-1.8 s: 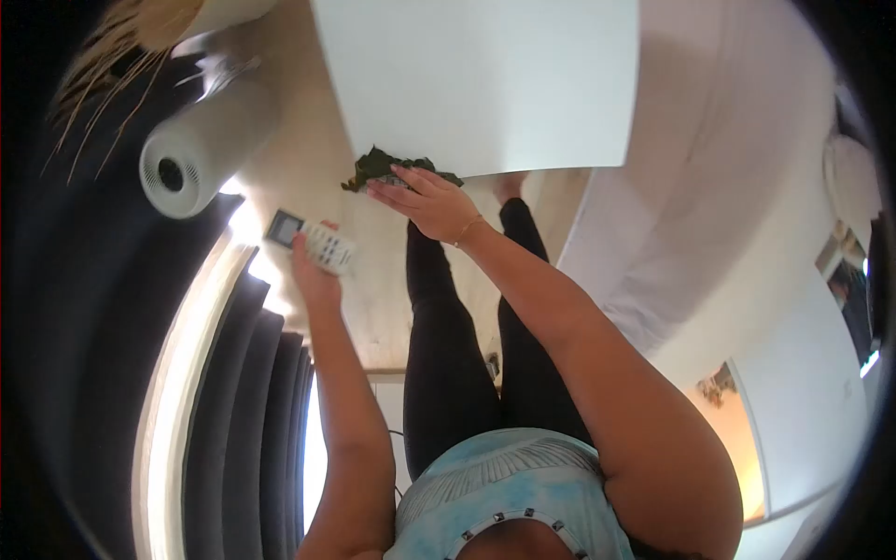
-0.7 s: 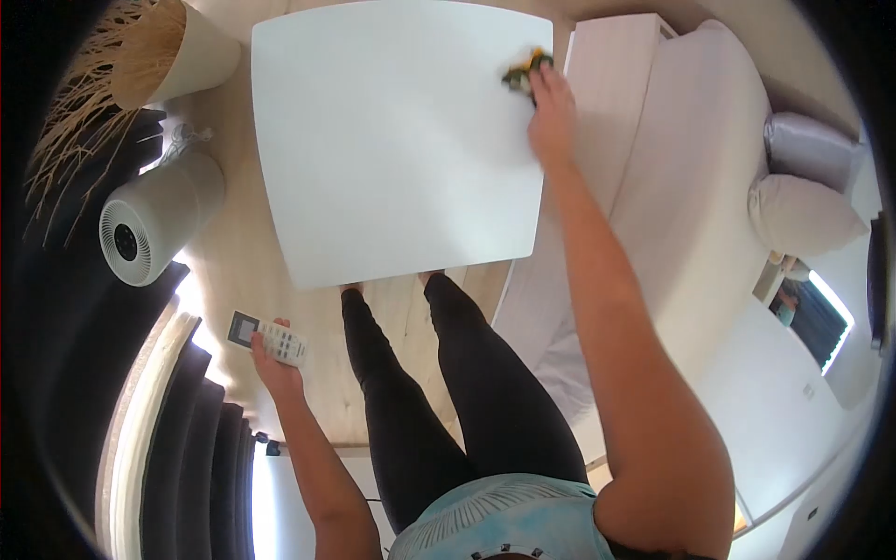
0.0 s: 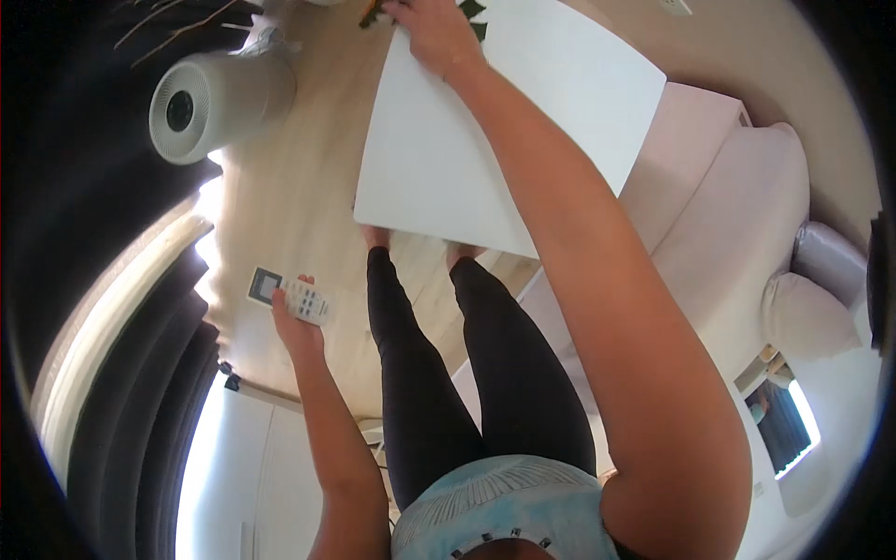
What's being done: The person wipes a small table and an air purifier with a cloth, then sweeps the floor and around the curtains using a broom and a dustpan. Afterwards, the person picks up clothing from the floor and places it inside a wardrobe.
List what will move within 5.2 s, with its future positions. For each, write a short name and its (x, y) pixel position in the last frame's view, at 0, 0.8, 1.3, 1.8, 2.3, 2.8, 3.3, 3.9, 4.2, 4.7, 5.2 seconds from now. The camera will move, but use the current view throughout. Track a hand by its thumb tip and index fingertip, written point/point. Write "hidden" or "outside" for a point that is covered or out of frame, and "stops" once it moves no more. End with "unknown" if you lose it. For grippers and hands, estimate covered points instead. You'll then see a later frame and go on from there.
dark green patterned cloth: (465, 14) (534, 231) (547, 261) (535, 226) (374, 151) (505, 234) (257, 236) (166, 112) (173, 152) (172, 160) (169, 140)
white remote control: (290, 295) (285, 289) (353, 186) (359, 177) (359, 195) (364, 174) (356, 173) stops
left hand: (276, 287)/(286, 277) (271, 282)/(283, 270) (346, 173)/(351, 179) (378, 199)/(330, 169) (378, 207)/(335, 175) (382, 208)/(336, 173) (217, 235)/(211, 228) (155, 161)/(146, 151) (154, 163)/(148, 152) (155, 164)/(151, 152) (35, 296)/(34, 278)
right hand: (406, 20)/(392, 2) (533, 254)/(528, 239) (564, 273)/(560, 254) (535, 247)/(536, 226) (396, 194)/(368, 177) (523, 254)/(512, 233) (259, 236)/(247, 220) (156, 139)/(149, 124) (170, 155)/(158, 148) (174, 172)/(167, 168) (145, 215)/(142, 204)

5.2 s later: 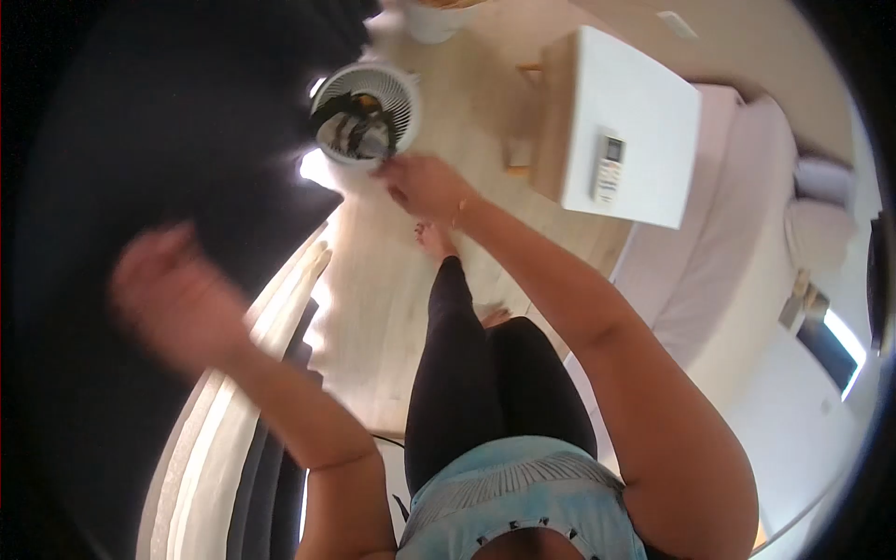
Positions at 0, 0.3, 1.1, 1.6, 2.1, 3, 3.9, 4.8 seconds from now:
white-handled broom: hidden hidden (490, 480) (490, 480) (485, 484) (493, 476) (466, 493) (551, 449)
white long-handled dustpan: hidden hidden (488, 449) (488, 449) (488, 449) (488, 451) (510, 464) (441, 327)
right hand: (398, 187)/(386, 174) (596, 325)/(592, 314) (460, 508)/(457, 502) (493, 519)/(490, 516) (486, 524)/(482, 521) (498, 518)/(494, 515) (470, 534)/(473, 526) (550, 512)/(556, 502)

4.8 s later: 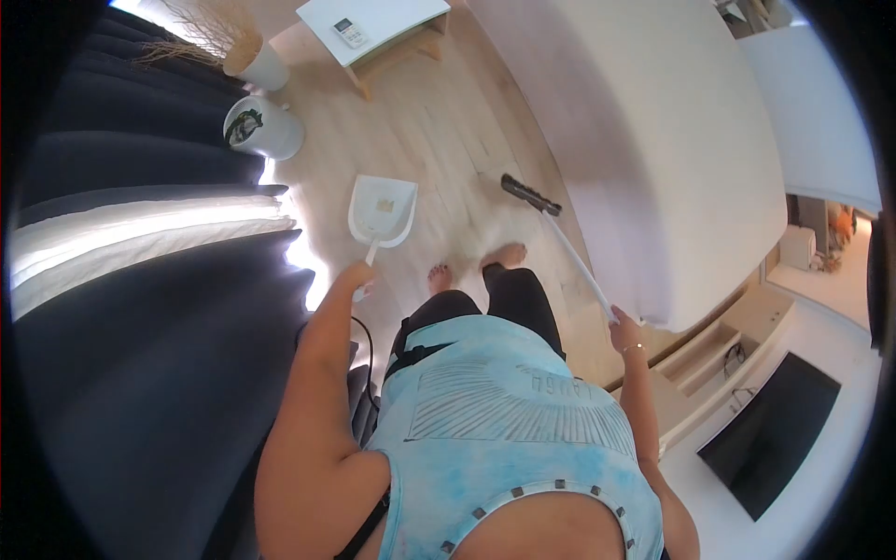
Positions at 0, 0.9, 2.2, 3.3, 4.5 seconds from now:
small white table: (372, 21) (372, 21) (377, 35) (391, 157) (366, 97)
white-handled broom: (577, 260) (537, 67) outside (482, 8) (397, 14)
white long-handled dustpan: (381, 214) (356, 253) stops
left hand: (375, 276)/(372, 281) (381, 65)/(387, 70) (356, 79)/(360, 80) (373, 211)/(376, 215) (388, 76)/(365, 93)
right hand: (613, 318)/(615, 302) (558, 50)/(557, 51) outside (491, 1)/outside outside

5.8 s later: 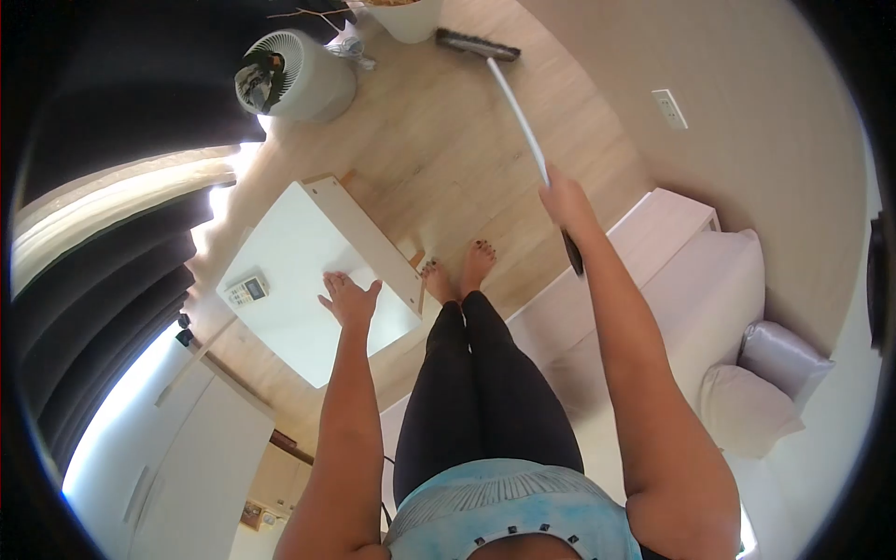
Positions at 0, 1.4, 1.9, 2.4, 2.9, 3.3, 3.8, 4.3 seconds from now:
white-handled broom: (529, 136) (598, 143) (608, 99) (593, 65) (587, 44) (568, 27) (579, 54) (582, 46)
white vase with dried branches: (402, 11) (402, 11) (402, 11) outside (369, 47) (341, 141) (344, 136) (360, 129)
left hand: (377, 281)/(337, 270) (405, 124)/(407, 120) outside/(445, 4) outside/(417, 2) (381, 62)/(383, 66) (355, 164)/(361, 161) (366, 152)/(374, 148) (524, 107)/(529, 112)
right hand: (543, 188)/(548, 168) (606, 217)/(611, 195) (671, 194)/(663, 165) (673, 155)/(665, 125) (651, 124)/(644, 94) (624, 100)/(621, 75) (633, 118)/(628, 94) (639, 117)/(634, 92)

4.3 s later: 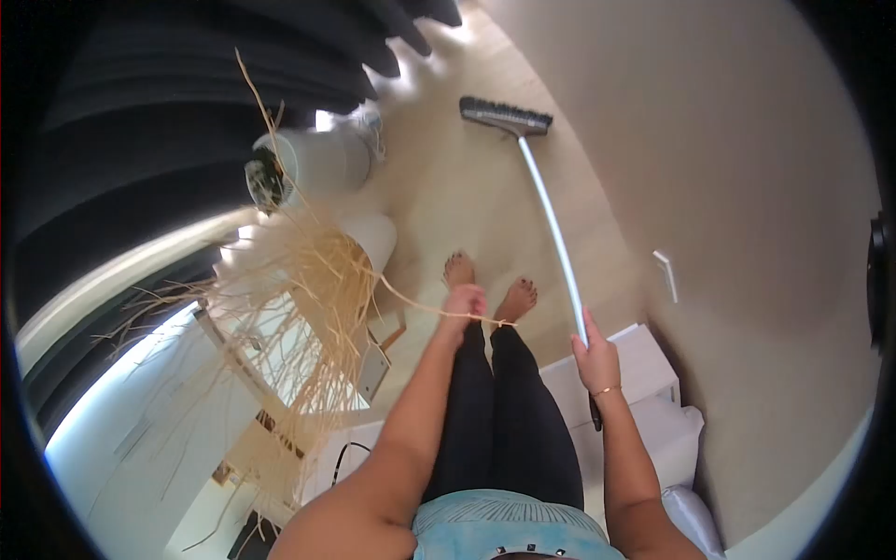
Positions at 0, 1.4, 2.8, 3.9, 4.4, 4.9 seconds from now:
white-handled broom: (556, 231) outside (449, 37) (522, 166) (519, 72) (528, 152)
dark gray curtain: (168, 112) (119, 111) (138, 125) (171, 93) (192, 64) (135, 228)
left hand: (474, 287)/(480, 290) (197, 82)/(191, 61) (180, 89)/(175, 98) (246, 26)/(243, 29) outside (57, 286)/(62, 252)
right hand: (577, 335)/(589, 301) outside/(420, 3) (486, 72)/(487, 58) (603, 219)/(586, 186) (562, 127)/(561, 105) (563, 220)/(568, 194)

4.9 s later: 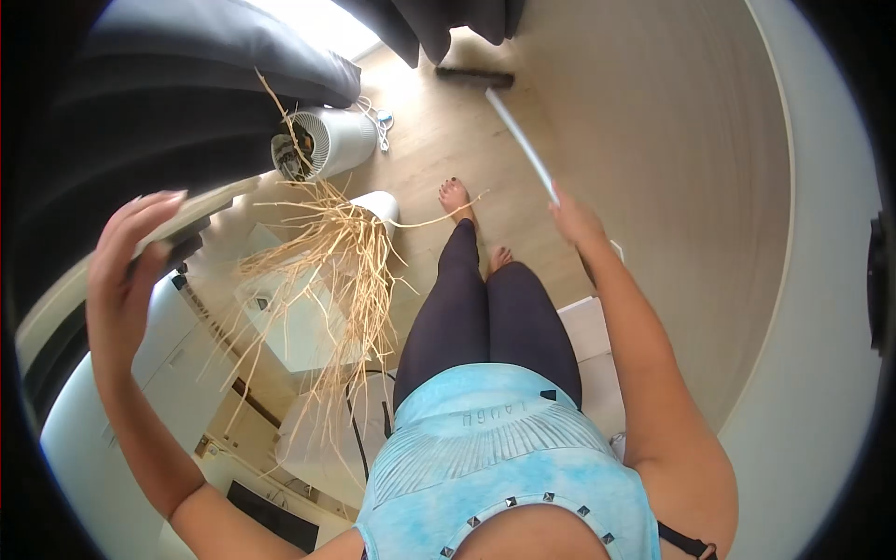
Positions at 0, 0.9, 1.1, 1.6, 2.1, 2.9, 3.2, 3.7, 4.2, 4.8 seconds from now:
white-handled broom: (529, 151) (446, 148) (470, 173) (470, 341) (497, 276) (475, 305) (533, 286) (550, 272) (536, 254) (551, 250)
white vase with dried branches: (353, 234) (353, 234) (353, 234) (353, 234) (353, 234) (353, 233) (362, 212) (434, 96) (477, 90) (478, 172)
left hand: (160, 240)/(171, 204) (296, 459)/(291, 450) (351, 435)/(349, 425) (347, 370)/(350, 366) (368, 315)/(367, 305) (369, 252)/(374, 245) (369, 241)/(372, 232) (442, 127)/(449, 129) (488, 117)/(487, 109) (471, 172)/(472, 168)
right hand: (552, 204)/(555, 185) (465, 164)/(469, 166) (492, 198)/(494, 191) (495, 385)/(496, 365) (497, 313)/(505, 297) (499, 368)/(500, 348) (542, 365)/(549, 345) (546, 346)/(558, 326) (526, 331)/(540, 313) (546, 322)/(559, 303)

